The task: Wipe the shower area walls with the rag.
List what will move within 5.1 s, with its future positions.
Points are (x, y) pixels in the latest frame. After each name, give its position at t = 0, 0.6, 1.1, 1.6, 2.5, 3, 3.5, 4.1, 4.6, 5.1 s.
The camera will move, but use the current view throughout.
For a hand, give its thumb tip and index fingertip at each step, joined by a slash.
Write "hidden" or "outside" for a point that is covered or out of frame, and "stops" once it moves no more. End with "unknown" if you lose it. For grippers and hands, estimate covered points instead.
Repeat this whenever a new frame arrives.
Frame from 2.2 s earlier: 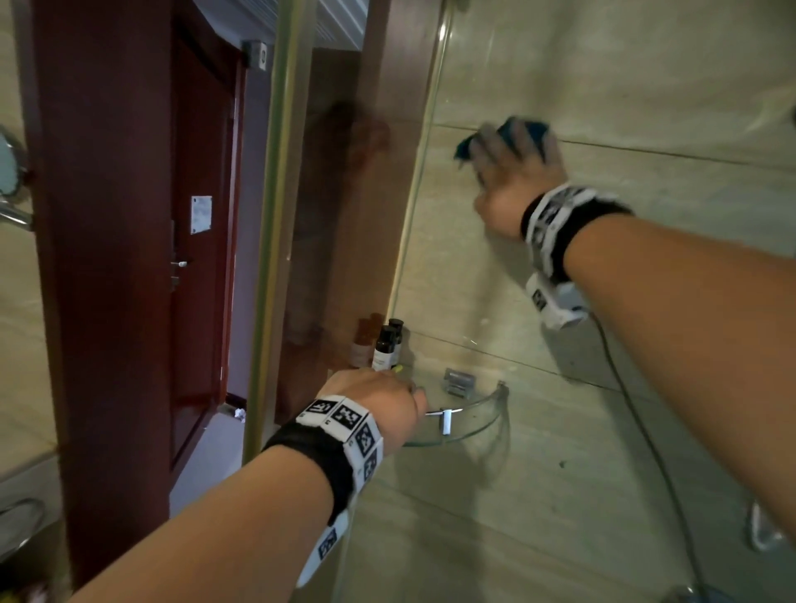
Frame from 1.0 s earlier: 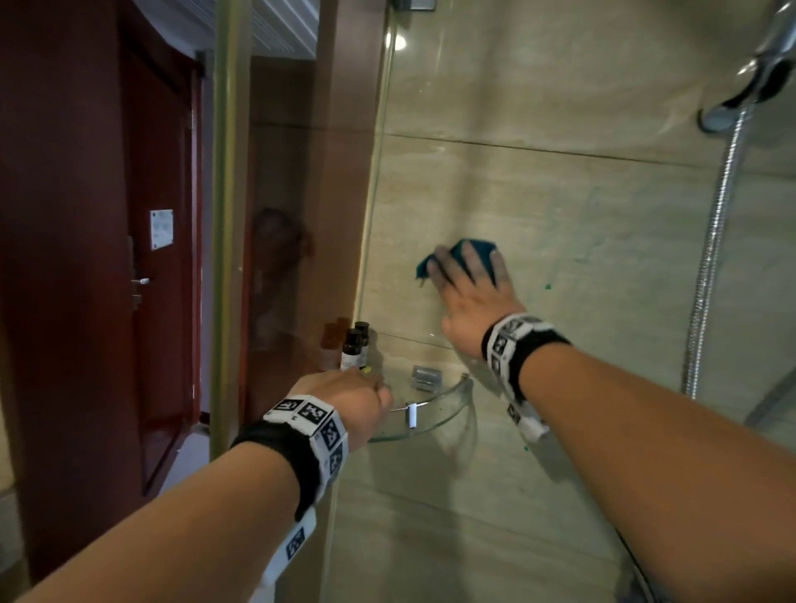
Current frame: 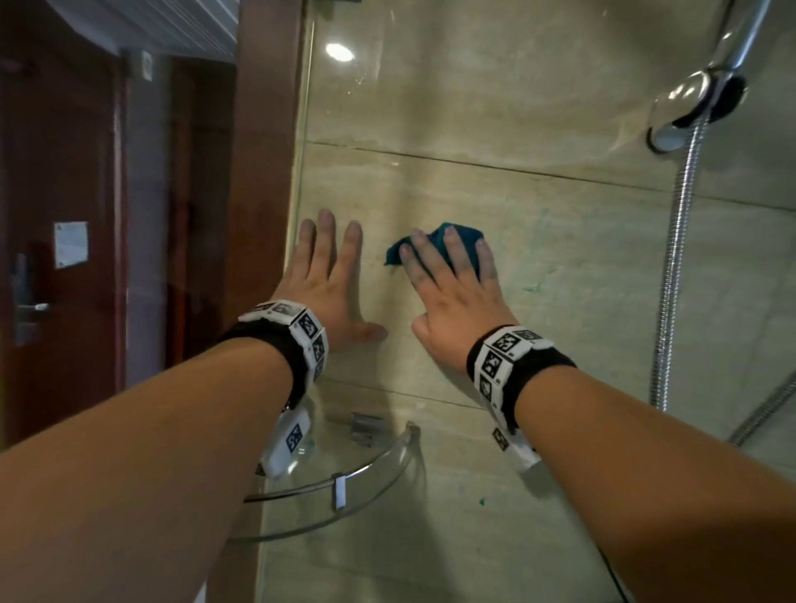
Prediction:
teal rag: (438, 245) (429, 221) (459, 209) (431, 327) (413, 282) (408, 278) (464, 302) (461, 344) (494, 390) (487, 391)
left hand: (391, 329)/(347, 220) (387, 342)/(344, 224) (390, 344)/(346, 225) (389, 349)/(349, 229) (383, 363)/(347, 229) (380, 365)/(349, 229) (365, 347)/(351, 230) (466, 355)/(458, 342) (474, 334)/(461, 356) (463, 311)/(463, 325)
right hand: (425, 315)/(410, 248) (409, 294)/(401, 228) (425, 268)/(437, 207) (408, 394)/(406, 335) (399, 340)/(387, 291) (413, 287)/(404, 266) (464, 246)/(458, 254) (493, 284)/(479, 296) (566, 352)/(547, 363) (571, 417)/(547, 406)

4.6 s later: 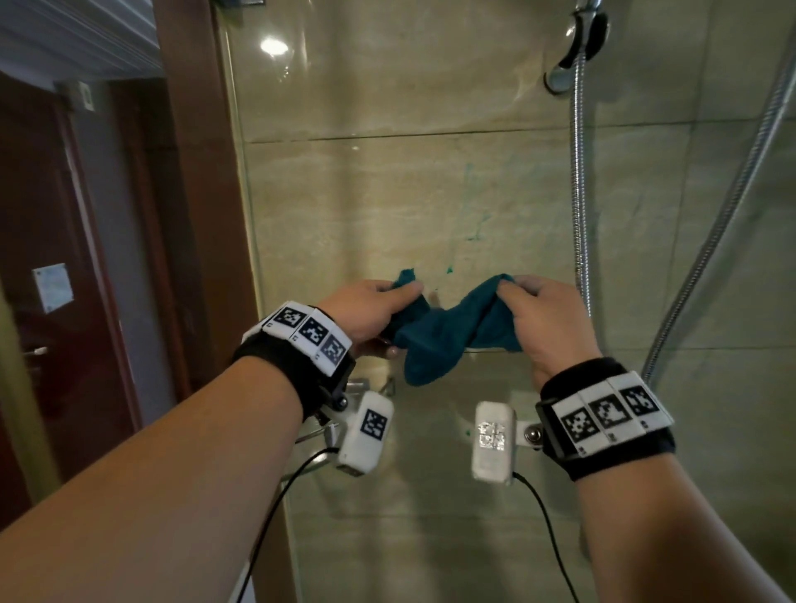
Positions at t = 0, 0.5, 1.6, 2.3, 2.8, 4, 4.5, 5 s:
teal rag: (448, 329) (442, 332) (459, 364) (441, 312) (457, 291) (490, 153) (485, 156) (479, 148)
left hand: (422, 285)/(416, 308) (409, 267)/(414, 280) (475, 356)/(465, 313) (438, 290)/(448, 284) (444, 269)/(434, 272) (382, 237)/(357, 183) (364, 239)/(358, 199) (305, 228)/(281, 258)
right hand: (501, 284)/(486, 297) (517, 339)/(495, 334) (483, 329)/(476, 326) (475, 294)/(476, 284) (464, 286)/(457, 273) (472, 148)/(479, 132) (472, 155)/(471, 136) (467, 142)/(464, 122)

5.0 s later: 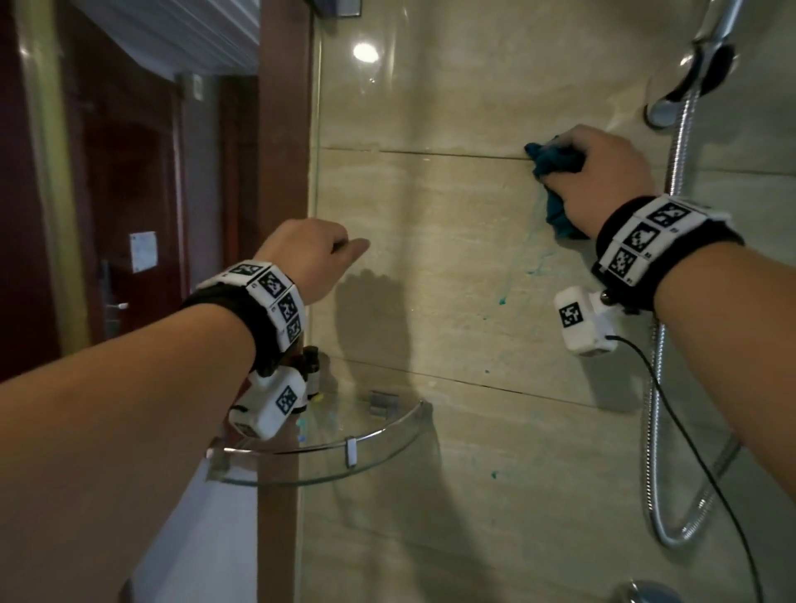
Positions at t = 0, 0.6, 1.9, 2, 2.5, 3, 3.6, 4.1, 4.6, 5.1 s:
teal rag: (556, 178) (361, 197) (478, 188) (515, 144) (531, 154) (516, 227) (485, 376) (554, 240) (491, 233) (461, 355)
left hand: (360, 238)/(333, 263) (320, 286)/(330, 217) (416, 246)/(403, 182) (428, 228)/(410, 167) (436, 222)/(408, 171) (439, 224)/(408, 174) (456, 278)/(410, 181) (453, 279)/(410, 182) (450, 276)/(413, 186) (447, 284)/(414, 198)
right hand: (543, 170)/(543, 148) (366, 210)/(364, 193) (490, 189)/(459, 175) (510, 150)/(492, 131) (523, 154)/(509, 133) (528, 244)/(492, 222) (500, 375)/(472, 370) (589, 175)/(597, 156) (489, 239)/(488, 233) (456, 380)/(452, 371)

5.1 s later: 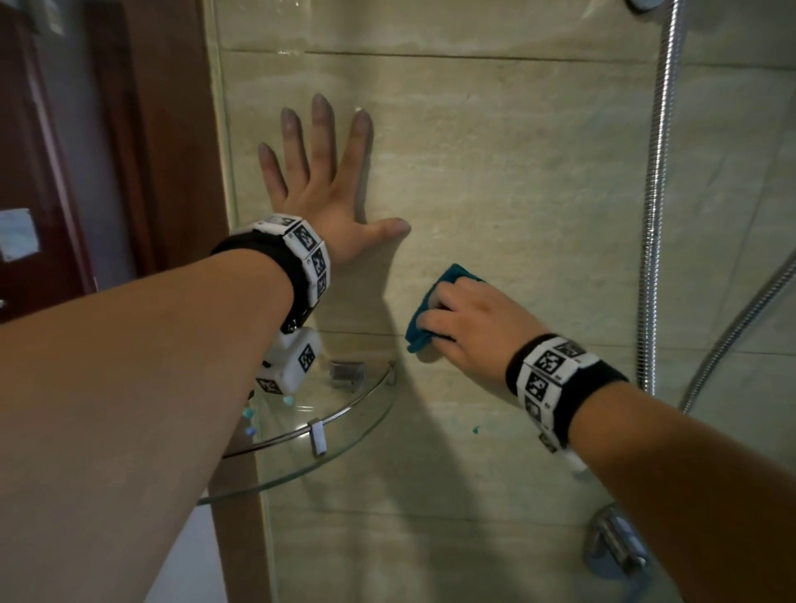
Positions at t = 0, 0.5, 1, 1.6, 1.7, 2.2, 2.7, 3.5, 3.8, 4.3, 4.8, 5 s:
teal rag: (433, 307) (470, 163) (461, 297) (541, 100) (543, 113) (608, 64) (575, 175) (564, 213) (586, 140) (548, 330) (572, 148) (522, 243)
chrome shower hose: (649, 261) (649, 261) (649, 261) (649, 261) (649, 261) (779, 51) (757, 154) (763, 190) (774, 128) (721, 287) outside (752, 240)
left hand: (411, 225)/(359, 117) (408, 234)/(361, 121) (406, 234)/(359, 120) (471, 129)/(410, 56) (472, 133)/(413, 58) (525, 127)/(473, 46) (522, 174)/(475, 102) (509, 251)/(477, 168) (505, 261)/(477, 169) (504, 272)/(477, 174) (496, 295)/(478, 176) (489, 308)/(478, 176)
right hand: (430, 335)/(424, 327) (464, 174)/(462, 165) (453, 306)/(453, 297) (536, 99)/(539, 102) (539, 113)/(542, 114) (608, 51)/(607, 55) (574, 172)/(565, 169) (564, 201)/(560, 200) (588, 134)/(588, 139) (542, 333)/(536, 326) (565, 133)/(567, 147) (520, 246)/(518, 245)

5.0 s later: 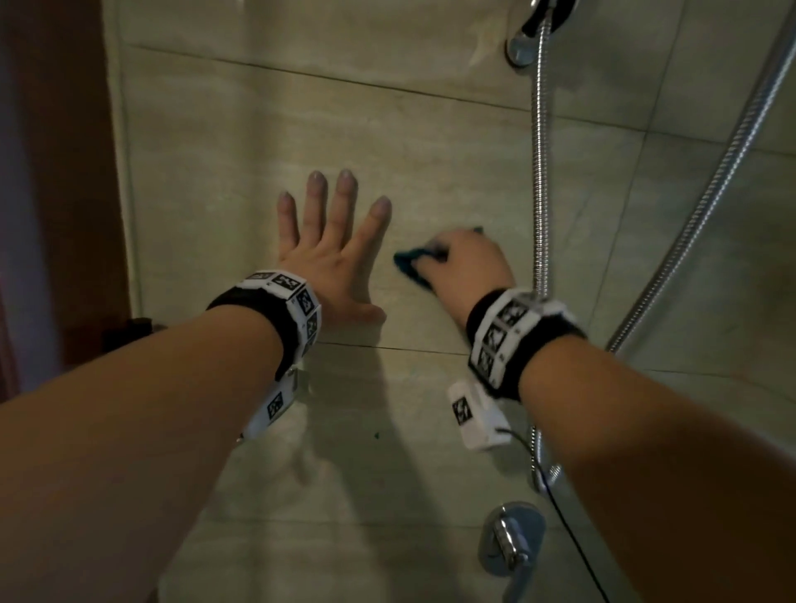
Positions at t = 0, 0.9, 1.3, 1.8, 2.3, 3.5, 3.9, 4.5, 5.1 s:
teal rag: (419, 260) (427, 149) (391, 294) (436, 156) (397, 281) (641, 304) (744, 273) (686, 248) (670, 102)
chrome shower hose: (541, 267) (541, 267) (541, 267) (541, 267) (541, 267) (541, 267) (541, 267) (724, 171) (521, 144)
left hand: (388, 319)/(377, 195) (376, 275)/(350, 130) (380, 277)/(346, 141) (377, 292)/(342, 147) (360, 288)/(344, 163) (638, 317)/(601, 310) (731, 235)/(734, 240) (606, 241)/(577, 202) (480, 224)/(489, 128)
right hand: (416, 262)/(417, 262) (422, 135)/(437, 148) (389, 299)/(397, 310) (426, 138)/(443, 151) (396, 287)/(415, 296) (724, 203)/(711, 202) (793, 258)/(754, 261) (697, 242)/(690, 237) (686, 89)/(695, 78)

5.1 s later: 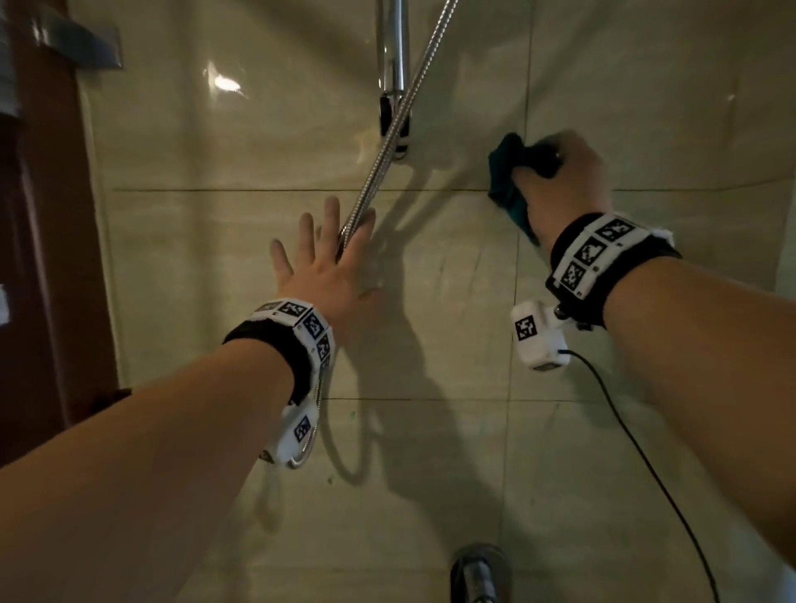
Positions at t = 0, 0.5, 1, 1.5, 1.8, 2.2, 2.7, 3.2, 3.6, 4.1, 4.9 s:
teal rag: (515, 172) (450, 204) (426, 359) (453, 204) (444, 187) (416, 284) (416, 260) (419, 379) (417, 209) (416, 389) (426, 223)
chrome shower hose: (347, 239) (323, 262) (303, 279) (301, 278) (297, 279) (303, 282) (302, 280) (302, 288) (299, 287) (302, 289) (320, 265)
left hand: (381, 287)/(369, 213) (382, 294)/(368, 236) (380, 322)/(369, 238) (363, 339)/(374, 239) (364, 342)/(376, 243) (367, 343)/(378, 244) (364, 343)/(377, 244) (367, 340)/(376, 245) (365, 347)/(377, 248) (368, 341)/(375, 247) (383, 299)/(376, 235)
right hand: (520, 163)/(533, 150) (454, 202)/(453, 182) (430, 361)/(423, 353) (461, 198)/(455, 182) (445, 215)/(443, 195) (415, 313)/(411, 299) (403, 301)/(411, 261) (398, 432)/(411, 383) (398, 245)/(416, 209) (402, 436)/(408, 393) (430, 270)/(419, 217)

